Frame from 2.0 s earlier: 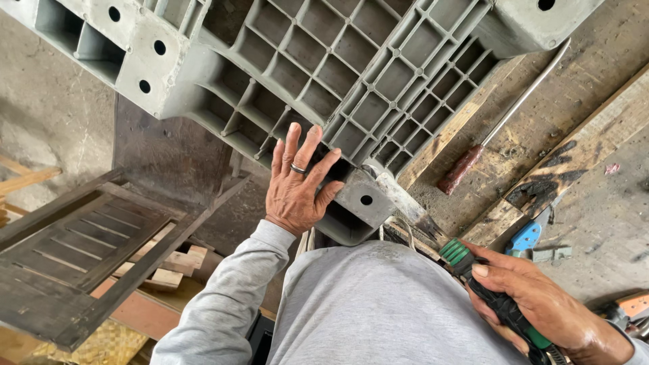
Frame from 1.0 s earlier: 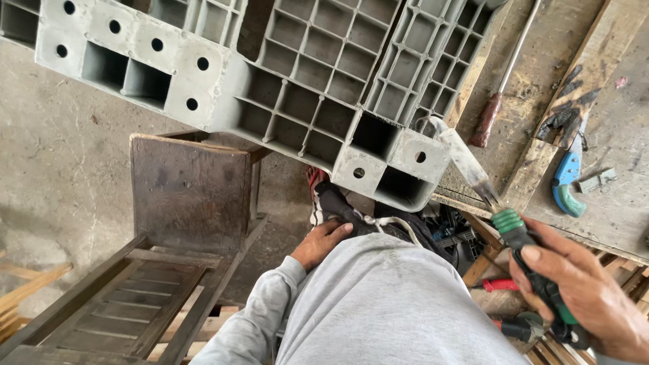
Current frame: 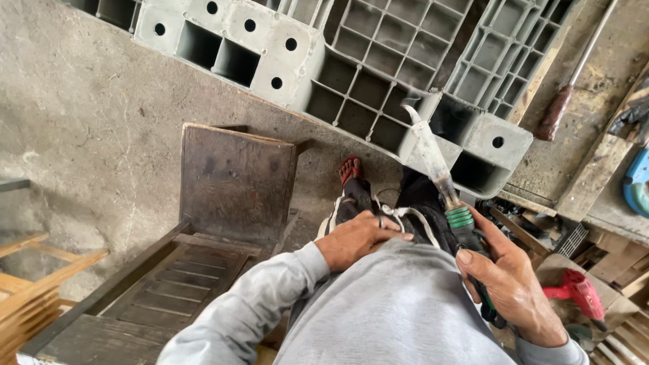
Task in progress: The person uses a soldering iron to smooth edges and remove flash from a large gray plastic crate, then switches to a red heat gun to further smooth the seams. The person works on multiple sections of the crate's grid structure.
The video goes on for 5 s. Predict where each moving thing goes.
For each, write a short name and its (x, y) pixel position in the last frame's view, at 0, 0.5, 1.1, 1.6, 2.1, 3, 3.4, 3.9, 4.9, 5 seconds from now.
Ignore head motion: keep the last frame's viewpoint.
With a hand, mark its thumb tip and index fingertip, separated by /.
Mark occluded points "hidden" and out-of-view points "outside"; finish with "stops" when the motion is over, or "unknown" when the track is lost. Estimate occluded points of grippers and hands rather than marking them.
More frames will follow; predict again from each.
soldering iron with green and black handle: (458, 218) (445, 225) (450, 235) (436, 228) (421, 233) (415, 256) (421, 266) (444, 248) outside outside
left hand: (391, 247)/(407, 237) (361, 247)/(363, 241) (373, 250)/(367, 246) (317, 190)/(322, 192) (321, 188)/(315, 162) (326, 186)/(318, 171) (368, 133)/(359, 135) (360, 125)/(354, 129) (646, 252)/(645, 243) outside
right hand: (462, 256)/(463, 214) (446, 260)/(452, 217) (447, 277)/(458, 225) (427, 259)/(444, 209) (412, 259)/(431, 207) (409, 289)/(430, 252) (408, 297)/(434, 260) (431, 283)/(454, 234) outside outside

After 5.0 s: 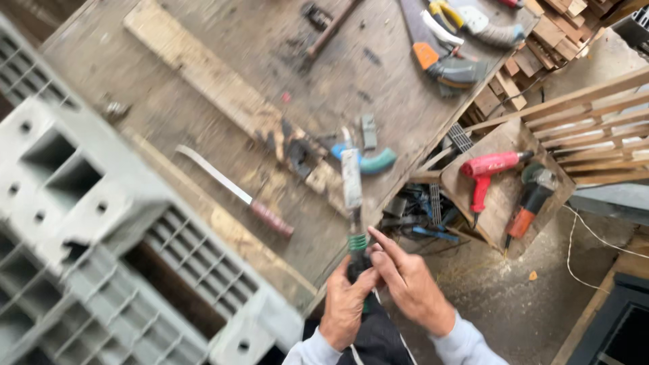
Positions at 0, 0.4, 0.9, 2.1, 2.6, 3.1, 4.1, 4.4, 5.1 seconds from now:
soldering iron with green and black handle: (358, 243) (352, 197) (333, 223) outside outside outside outside outside outside
yellow-handled long-nose pliers: (440, 10) (440, 10) (391, 9) outside outside outside outside outside (306, 158)
left hand: (376, 271)/(375, 252) (370, 214)/(367, 210) (358, 230)/(355, 228) outside outside outside outside outside outside
right hand: (389, 250)/(382, 225) (433, 17)/(434, 13) (394, 20)/(408, 15) outside outside outside outside outside (313, 169)/(319, 140)

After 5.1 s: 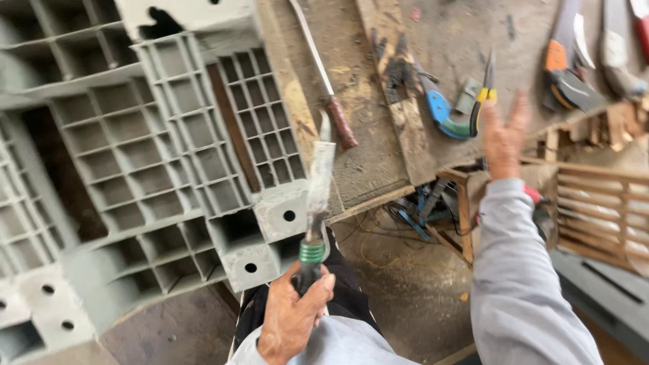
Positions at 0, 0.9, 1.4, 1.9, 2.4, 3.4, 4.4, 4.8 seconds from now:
soldering iron with green and black handle: (311, 251) (234, 336) (160, 362) (159, 343) (172, 349) (162, 341) (176, 335) (168, 339)
left hand: (331, 278)/(329, 278) outside/(240, 330) outside outside/(174, 363) outside (157, 356)/outside (177, 346)/outside (166, 354)/outside
right hand: (488, 107)/(515, 89) (218, 362)/(226, 317) (199, 225)/(195, 220) (220, 221)/(221, 219) (220, 220)/(221, 219) (225, 217)/(228, 218) stops

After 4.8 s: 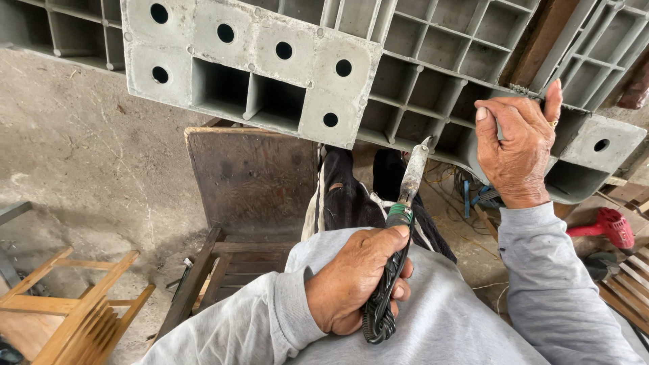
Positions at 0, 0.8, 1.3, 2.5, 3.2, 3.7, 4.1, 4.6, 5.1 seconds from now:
soldering iron with green and black handle: (401, 214) (400, 204) (398, 200) (393, 217) (392, 220) (393, 222) (393, 222) stops
left hand: (403, 229)/(405, 250) (404, 215)/(400, 241) (395, 205)/(402, 236) (388, 229)/(399, 247) (382, 236)/(399, 251) (385, 234)/(401, 250) (389, 234)/(404, 252) (392, 233)/(406, 251) (395, 232)/(408, 252)
right hand: (485, 113)/(479, 114) (475, 116)/(470, 119) (465, 118)/(463, 117) (472, 109)/(468, 111) (473, 110)/(466, 112) (469, 109)/(466, 111) stops

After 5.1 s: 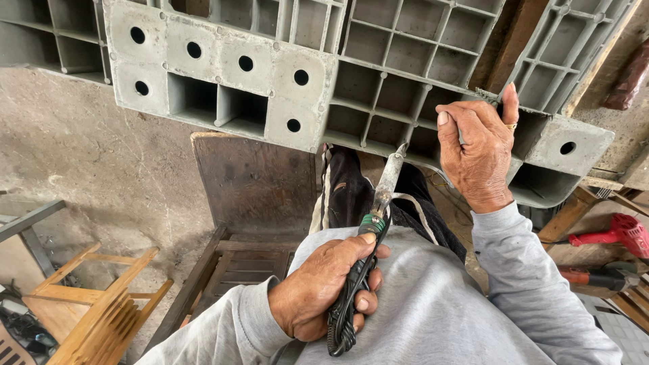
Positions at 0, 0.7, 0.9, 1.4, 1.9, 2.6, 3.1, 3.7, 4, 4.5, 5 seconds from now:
soldering iron with green and black handle: (373, 224) (320, 222) (313, 212) (339, 192) (348, 200) (348, 209) (339, 203) (340, 204) (340, 205) (340, 192) (335, 196)
left hand: (368, 236)/(384, 256) (319, 260)/(308, 248) (297, 244)/(284, 228) (322, 228)/(310, 192) (331, 230)/(323, 206) (331, 231)/(321, 218) (325, 232)/(314, 208) (324, 236)/(313, 210) (325, 237)/(314, 205) (322, 218)/(314, 198) (315, 228)/(306, 209)
right hand: (442, 111)/(440, 114) (454, 108)/(448, 109) (459, 105)/(452, 106) (453, 105)/(445, 107) (438, 110)/(432, 113) (432, 122)/(430, 124) (418, 109)/(415, 111) (421, 101)/(417, 104) (420, 99)/(416, 102) (418, 104)/(415, 107) (423, 102)/(420, 105)

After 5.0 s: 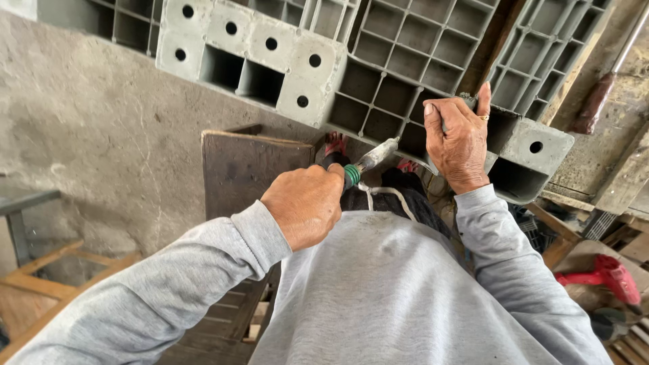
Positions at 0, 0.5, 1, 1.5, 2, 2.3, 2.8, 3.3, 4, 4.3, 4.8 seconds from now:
soldering iron with green and black handle: (351, 175) (403, 145) (485, 293) (424, 255) (424, 243) (420, 248) (447, 236) (460, 223) (464, 221) stops
left hand: (331, 203)/(324, 188) (387, 181)/(400, 153) (427, 206)/(431, 157) (406, 80)/(407, 51) (400, 79)/(402, 52) (402, 94)/(404, 61) (435, 58)/(411, 66) (431, 60)/(408, 68) (429, 66)/(408, 69) stops
right hand: (429, 106)/(426, 110) (463, 184)/(442, 159) (445, 272)/(458, 253) (407, 275)/(435, 249) (411, 266)/(440, 238) (412, 267)/(431, 239) (461, 241)/(446, 271) (477, 224)/(474, 266) (486, 221)/(483, 262) (482, 217)/(480, 259) (481, 216)/(483, 261)

